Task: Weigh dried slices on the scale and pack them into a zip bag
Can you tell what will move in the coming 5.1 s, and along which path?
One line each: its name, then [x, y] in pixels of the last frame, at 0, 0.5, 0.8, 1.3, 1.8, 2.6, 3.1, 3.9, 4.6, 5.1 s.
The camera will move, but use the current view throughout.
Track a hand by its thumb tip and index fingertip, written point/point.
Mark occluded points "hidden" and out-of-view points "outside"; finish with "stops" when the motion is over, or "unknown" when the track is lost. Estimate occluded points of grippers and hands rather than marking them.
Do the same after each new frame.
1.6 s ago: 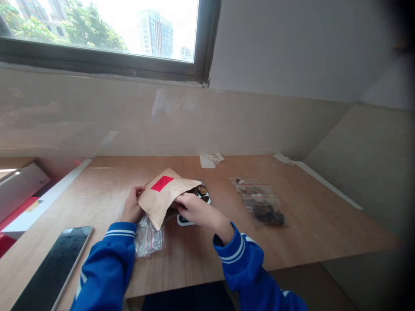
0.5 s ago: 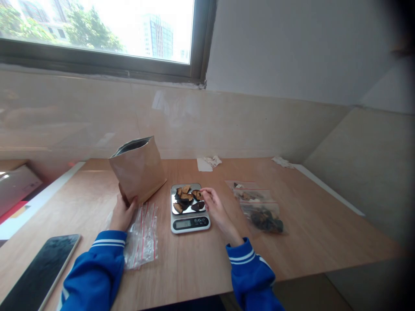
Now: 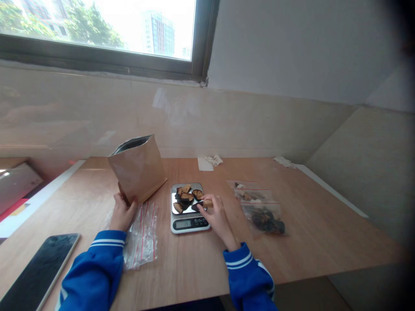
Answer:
clear zip bag with red seal: [141, 236] [141, 236] [141, 236] [141, 236] [141, 236] [141, 236] [131, 235] [157, 205] [158, 207] [155, 209]
dark oval dried slice: [197, 207] [227, 204] [232, 205] [232, 205] [232, 205] [232, 205] [232, 205] [232, 205] [228, 205] [225, 206]
tan oval dried slice: [207, 202] [229, 199] [213, 199] [198, 204] stops
left hand: [138, 198]/[127, 194] [138, 199]/[127, 195] [138, 199]/[127, 194] [138, 199]/[128, 194] [138, 199]/[127, 195] [129, 211]/[132, 207] [135, 236]/[136, 223] [142, 205]/[145, 198] [145, 206]/[146, 194] [132, 207]/[137, 196]
right hand: [200, 205]/[203, 201] [222, 200]/[226, 198] [216, 205]/[212, 193] [204, 209]/[203, 208] [204, 209]/[200, 206] [226, 205]/[219, 203] [211, 216]/[205, 214] [207, 209]/[204, 203] [220, 205]/[218, 197] [226, 207]/[221, 202]

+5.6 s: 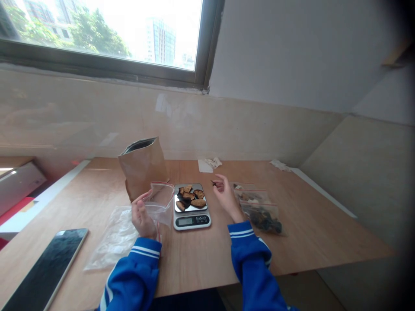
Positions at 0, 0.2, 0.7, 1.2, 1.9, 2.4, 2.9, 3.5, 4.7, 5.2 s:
brown paper pouch with red label: [143, 168] [143, 168] [143, 168] [143, 168] [143, 168] [143, 168] [143, 168] [143, 168] [164, 206] [164, 205]
clear zip bag with red seal: [161, 206] [161, 206] [161, 208] [161, 208] [163, 209] [161, 210] [152, 212] [138, 251] stops
dark oval dried slice: [215, 183] [201, 176] hidden hidden [200, 186] [212, 185] [206, 184] [228, 196] [222, 206] [222, 206]
right hand: [215, 187]/[216, 176] [202, 179]/[201, 171] [202, 179]/[195, 176] [198, 181]/[190, 180] [206, 183]/[204, 185] [213, 187]/[207, 178] [205, 185]/[203, 176] [226, 197]/[224, 187] [169, 217]/[158, 204] unknown

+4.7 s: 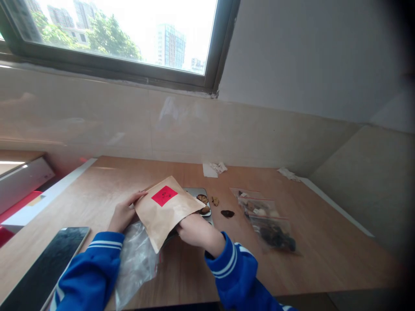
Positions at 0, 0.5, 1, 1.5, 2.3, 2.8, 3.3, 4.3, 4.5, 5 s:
brown paper pouch with red label: [167, 208] [167, 207] [163, 204] [151, 176] [148, 172] stops
clear zip bag with red seal: [137, 259] [137, 259] [137, 259] [137, 259] [137, 259] [137, 259] [137, 259] [137, 259] [137, 259] [159, 235]
small light brown dried slice: [215, 201] [215, 201] [215, 201] [215, 201] [215, 201] [218, 201] [220, 203] [204, 192] stops
small dark-edged dried slice: hidden hidden hidden [207, 186] [196, 191] stops
left hand: [146, 204]/[146, 194] [144, 205]/[146, 194] [143, 204]/[145, 195] [139, 200]/[137, 193] [141, 198]/[133, 189] [142, 199]/[128, 186] [132, 200]/[119, 191] [135, 212]/[136, 207] [145, 255]/[147, 243] [164, 247]/[163, 230]

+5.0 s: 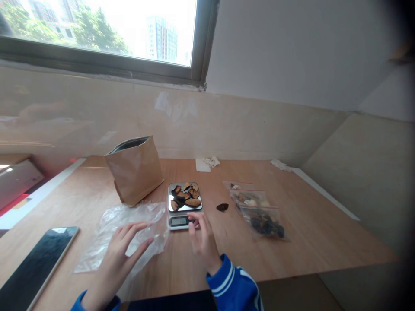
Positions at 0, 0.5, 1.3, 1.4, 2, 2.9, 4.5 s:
clear zip bag with red seal: [144, 232] [147, 204] [155, 202] stops
bunch of brown dried slices: [182, 196] [182, 196] [182, 196] [182, 196] [180, 198] [174, 185] [162, 179]
left hand: [151, 243]/[150, 226] [139, 212]/[131, 203] [150, 208]/[144, 198] [150, 208]/[144, 198] [147, 207]/[140, 199] [148, 209]/[142, 200] [146, 204]/[142, 198]
right hand: [191, 225]/[187, 217] [205, 209]/[198, 209] [197, 206]/[195, 200] [197, 202]/[196, 197] [179, 200]/[174, 190] [176, 189]/[172, 178] [165, 183]/[163, 176]

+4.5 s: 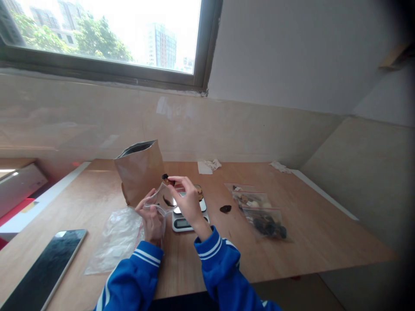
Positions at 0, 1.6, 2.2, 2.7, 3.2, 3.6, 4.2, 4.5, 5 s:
clear zip bag with red seal: [160, 206] hidden hidden [161, 206] [173, 208] [184, 223] [187, 235] [198, 233] [194, 227]
bunch of brown dried slices: [169, 181] [170, 196] [168, 197] [164, 200] [177, 214] [182, 231] [178, 242] [190, 240] [189, 232]
right hand: [173, 185]/[170, 178] [169, 188]/[159, 181] [158, 192]/[166, 189] [180, 193]/[178, 190] [186, 205]/[182, 200] [209, 212]/[195, 208] [213, 222]/[201, 220] [220, 218]/[209, 211] [221, 216]/[211, 214]

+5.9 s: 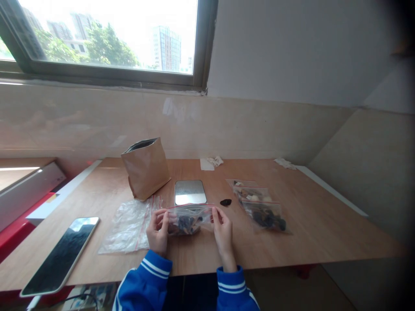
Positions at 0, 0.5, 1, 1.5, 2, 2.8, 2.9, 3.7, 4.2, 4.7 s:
left hand: [168, 213]/[167, 212] [168, 214]/[167, 214] [171, 214]/[168, 211] [170, 215]/[168, 214] [173, 216]/[172, 214] [173, 215]/[173, 214] [175, 215]/[174, 213] [178, 218]/[177, 216] [181, 220]/[180, 218] [183, 221]/[182, 220]
right hand: [215, 208]/[208, 207] [216, 210]/[211, 209] [213, 211]/[209, 210] [210, 212]/[210, 211] [206, 213]/[205, 210] [205, 212]/[202, 210] [203, 214]/[201, 210] [204, 216]/[203, 213] [200, 219]/[199, 218] [197, 221]/[194, 218]

